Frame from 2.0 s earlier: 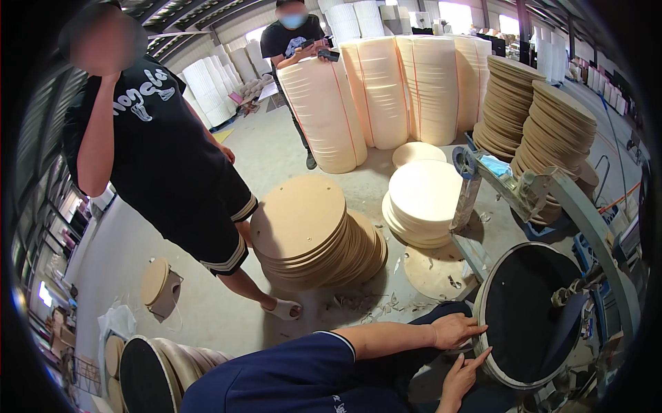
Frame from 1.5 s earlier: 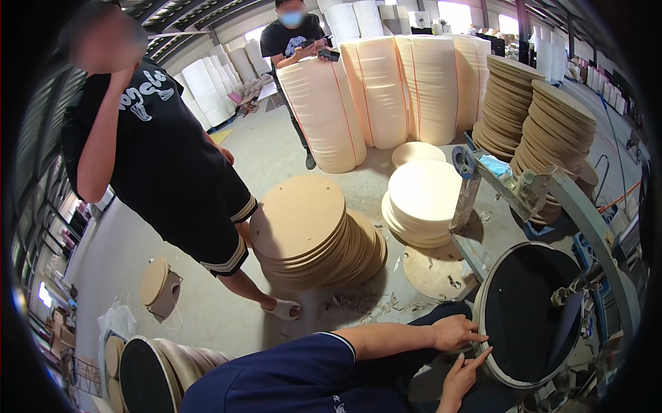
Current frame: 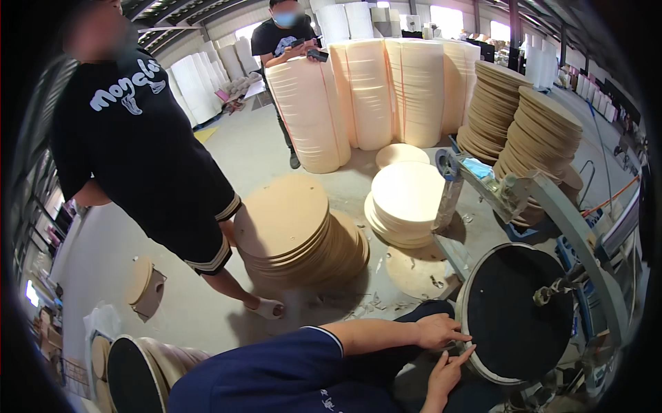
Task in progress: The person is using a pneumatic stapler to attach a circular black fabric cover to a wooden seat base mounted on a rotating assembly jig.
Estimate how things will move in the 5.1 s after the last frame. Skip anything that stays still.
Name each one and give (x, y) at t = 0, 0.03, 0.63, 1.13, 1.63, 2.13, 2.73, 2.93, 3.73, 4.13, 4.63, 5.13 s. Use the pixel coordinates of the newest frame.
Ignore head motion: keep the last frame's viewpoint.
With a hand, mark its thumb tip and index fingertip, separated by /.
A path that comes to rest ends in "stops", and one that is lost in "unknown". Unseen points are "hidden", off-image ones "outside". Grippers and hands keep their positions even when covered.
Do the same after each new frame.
right hand: (446, 355)/(478, 344) (446, 355)/(477, 345) (458, 354)/(487, 346) (458, 355)/(487, 346) (454, 358)/(484, 349) (449, 354)/(479, 346) (499, 347)/(519, 339) (494, 350)/(513, 346) (484, 350)/(502, 345) (478, 353)/(498, 344) stops

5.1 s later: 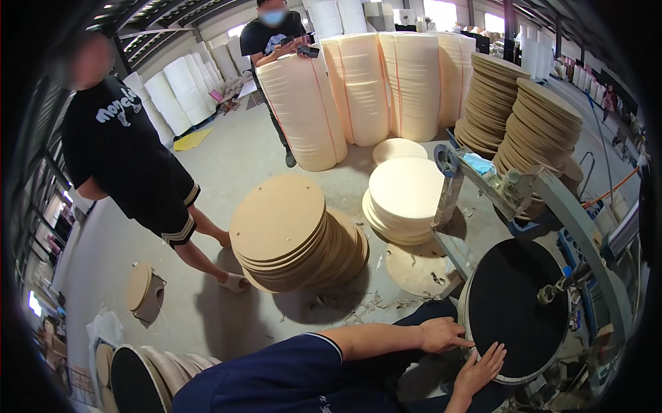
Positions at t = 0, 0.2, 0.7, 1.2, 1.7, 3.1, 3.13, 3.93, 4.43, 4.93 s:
round black fabric cover: (518, 308) (518, 308) (518, 308) (518, 308) (518, 308) (518, 311) (519, 311) (505, 318) (494, 308) (503, 327)
left hand: (453, 347)/(473, 345) (453, 348)/(474, 346) (452, 359)/(478, 352) (458, 344)/(473, 331) (453, 344)/(469, 332) (473, 309)/(457, 318) (474, 309)/(458, 318) (448, 330)/(446, 337) (440, 342)/(434, 355) (453, 339)/(448, 347)
right hand: (478, 353)/(499, 343) (478, 353)/(499, 344) (483, 355)/(502, 347) (492, 358)/(505, 351) (484, 359)/(500, 351) (471, 354)/(493, 348) (471, 355)/(494, 348) (486, 379)/(507, 380) (484, 389)/(493, 391) (501, 392)/(503, 390)

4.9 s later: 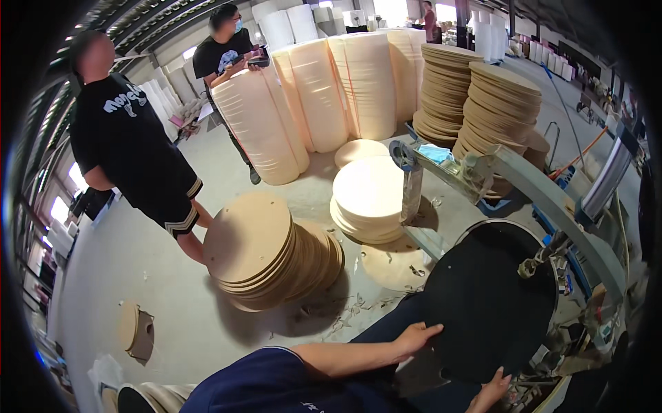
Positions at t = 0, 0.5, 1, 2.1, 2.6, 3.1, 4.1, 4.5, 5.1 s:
round black fabric cover: (489, 301) (499, 300) (500, 297) stops
left hand: (441, 323)/(438, 332) (452, 297)/(440, 294) (463, 315)/(453, 304) (464, 309)/(463, 305) (470, 316)/(460, 320) (471, 319)/(458, 328) (472, 318)/(464, 325) stops

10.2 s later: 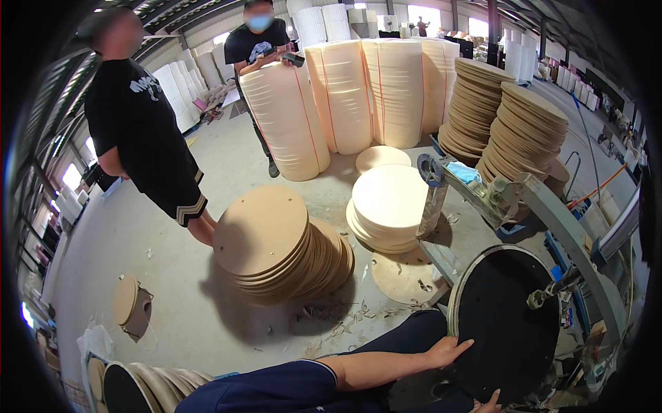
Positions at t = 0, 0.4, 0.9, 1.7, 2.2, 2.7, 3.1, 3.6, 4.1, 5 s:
left hand: (472, 340)/(458, 354) (473, 339)/(464, 350) (471, 343)/(456, 358) (461, 336)/(457, 343) (455, 326)/(454, 327) (453, 316)/(456, 318) (459, 298)/(455, 306) (464, 284)/(457, 291) (467, 283)/(460, 292) (463, 281)/(455, 283)
right hand: (501, 388)/(490, 392) (499, 387)/(494, 390) (498, 392)/(495, 392) (498, 395)/(493, 400) (513, 382)/(506, 393) (515, 384)/(505, 394) (524, 378)/(514, 385) (522, 380)/(513, 387) stops

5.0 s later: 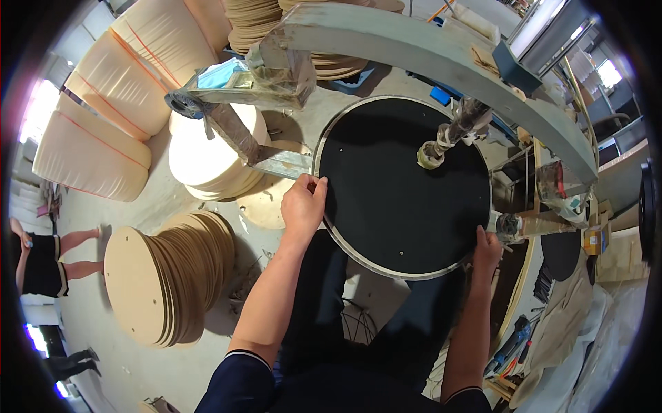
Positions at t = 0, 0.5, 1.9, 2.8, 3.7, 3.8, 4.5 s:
left hand: (325, 178)/(319, 185) (322, 173)/(314, 179) (318, 174)/(307, 173) (337, 192)/(334, 187) (374, 272)/(400, 254) stops
right hand: (481, 226)/(479, 240) (480, 222)/(479, 232) stops

